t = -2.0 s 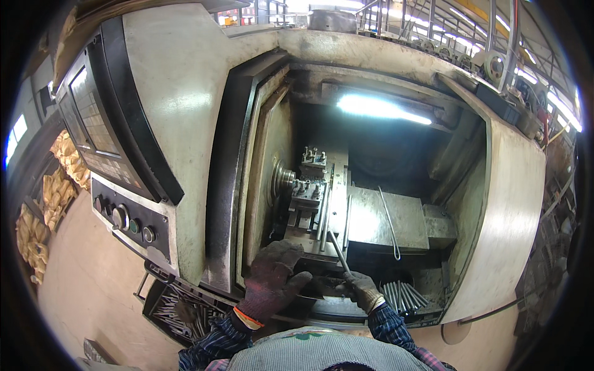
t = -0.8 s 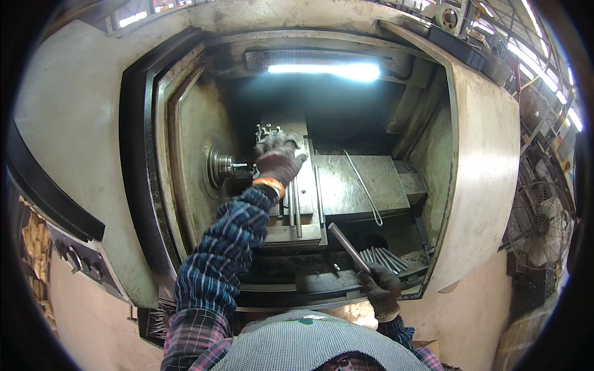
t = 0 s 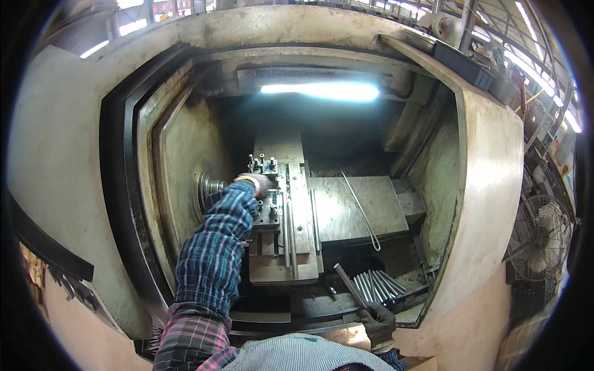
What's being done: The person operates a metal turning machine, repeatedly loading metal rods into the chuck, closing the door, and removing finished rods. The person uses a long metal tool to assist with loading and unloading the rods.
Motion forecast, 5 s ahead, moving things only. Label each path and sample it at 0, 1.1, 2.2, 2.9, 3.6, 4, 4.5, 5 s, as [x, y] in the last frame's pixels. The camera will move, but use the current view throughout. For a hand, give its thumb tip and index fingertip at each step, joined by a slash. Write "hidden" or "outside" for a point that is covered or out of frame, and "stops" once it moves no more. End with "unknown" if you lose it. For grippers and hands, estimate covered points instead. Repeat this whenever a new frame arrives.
steel rod: [354, 290] [247, 191] [231, 186] hidden hidden hidden hidden hidden
steel rod: hidden outside [89, 306] [132, 347] outside hidden hidden hidden
left hand: [261, 195]/[260, 192] [103, 348]/[96, 335] [86, 304]/[75, 295] [130, 355]/[120, 342] unknown
right hand: [357, 312]/[363, 304] [264, 194]/[271, 188] [229, 214]/[229, 185] [226, 203]/[221, 170] [195, 214]/[191, 176] outside unknown

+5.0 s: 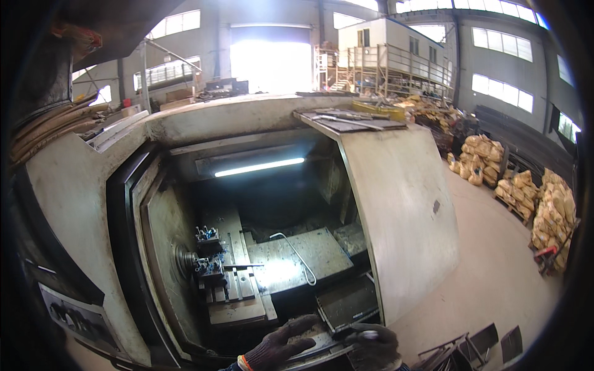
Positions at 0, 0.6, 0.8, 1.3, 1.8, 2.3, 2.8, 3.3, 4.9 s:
steel rod: [364, 335] [419, 311] [411, 322] [388, 342] [368, 331] [298, 289] [219, 255] [214, 258] hidden
steel rod: [201, 261] [201, 261] [201, 261] [208, 260] hidden hidden hidden [251, 267] [251, 267]
left hand: [310, 343]/[313, 319] [275, 308]/[273, 301] [265, 293]/[260, 278] [181, 261]/[174, 254] [255, 257]/[255, 256] [250, 265]/[238, 246] [87, 326]/[68, 316] [87, 331]/[74, 328] [95, 333]/[85, 327]
right hand: [363, 336]/[357, 324] [385, 311]/[370, 310] [386, 314]/[375, 314] [357, 333]/[346, 329] [344, 337]/[342, 337] [299, 309]/[303, 309] [234, 255]/[241, 250] [225, 259]/[231, 255] [197, 267]/[199, 261]

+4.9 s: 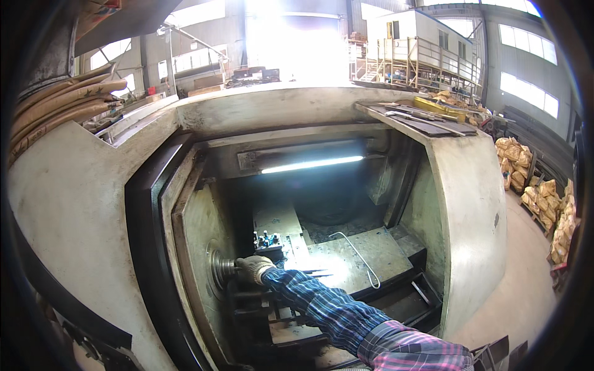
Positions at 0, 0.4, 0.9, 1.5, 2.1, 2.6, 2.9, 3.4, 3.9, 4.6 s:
left hand: outside/[112, 363] outside [311, 347]/[288, 319] [455, 294]/[464, 273] [457, 281]/[458, 267] [454, 280]/[455, 267] [454, 277]/[452, 263] [457, 279]/[456, 267] [451, 287]/[454, 275] [446, 297]/[455, 286]
right hand: [242, 273]/[243, 266] [233, 267]/[241, 250] [363, 346]/[354, 332] outside outside outside outside outside outside outside

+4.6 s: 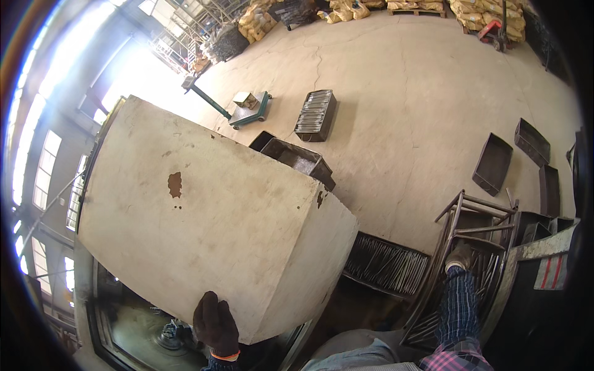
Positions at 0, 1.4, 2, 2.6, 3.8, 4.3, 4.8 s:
steel rod: hidden [487, 289] outside hidden hidden hidden hidden
left hand: [221, 304]/[209, 294] [216, 294]/[206, 286] [228, 296]/[214, 288] [260, 293]/[252, 273] unknown
right hand: [457, 250]/[460, 247] [482, 293]/[489, 282] outside/[430, 368] unknown

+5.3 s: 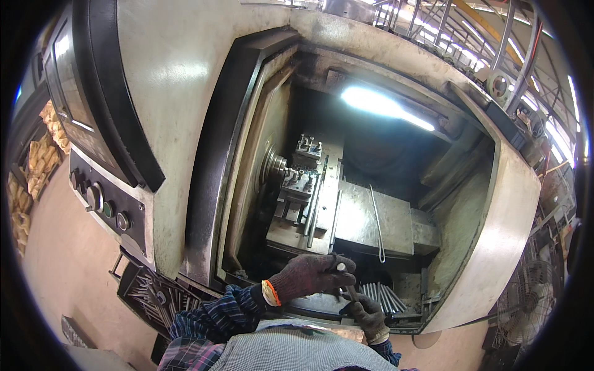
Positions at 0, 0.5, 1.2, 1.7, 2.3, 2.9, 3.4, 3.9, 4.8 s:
steel rod: [291, 171] [291, 171] [291, 171] [291, 171] [333, 165] [408, 156] [146, 267] [99, 250] [105, 244]
steel rod: [347, 281] [336, 280] [358, 268] [376, 276] [374, 292] [361, 257] [311, 177] [302, 175] [288, 172]
left hand: [346, 283]/[349, 268] [335, 283]/[339, 267] [343, 250]/[345, 240] [379, 182]/[362, 168] [286, 175]/[284, 170] [390, 172]/[392, 159] [151, 266]/[150, 241] [104, 231]/[95, 216] [108, 219]/[102, 206]
right hand: [355, 305]/[347, 296] [346, 301]/[345, 291] [366, 288]/[351, 292] [382, 293]/[358, 300] [380, 310]/[362, 318] [372, 274]/[364, 278] [324, 183]/[334, 186] [319, 181]/[325, 179] [285, 189]/[292, 166]

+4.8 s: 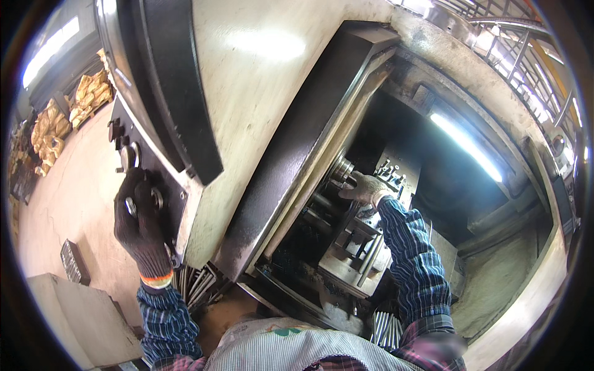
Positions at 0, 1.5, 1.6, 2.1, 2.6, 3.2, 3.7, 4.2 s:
steel rod: [131, 207] [165, 284] [155, 297] [133, 345] outside hidden outside outside
left hand: [139, 188]/[135, 171] [156, 314]/[142, 291] [143, 324]/[132, 306] [120, 370]/[113, 357] unknown
right hand: [344, 197]/[357, 174] [336, 183]/[351, 145] [337, 178]/[360, 145] [150, 369]/[107, 340] unknown

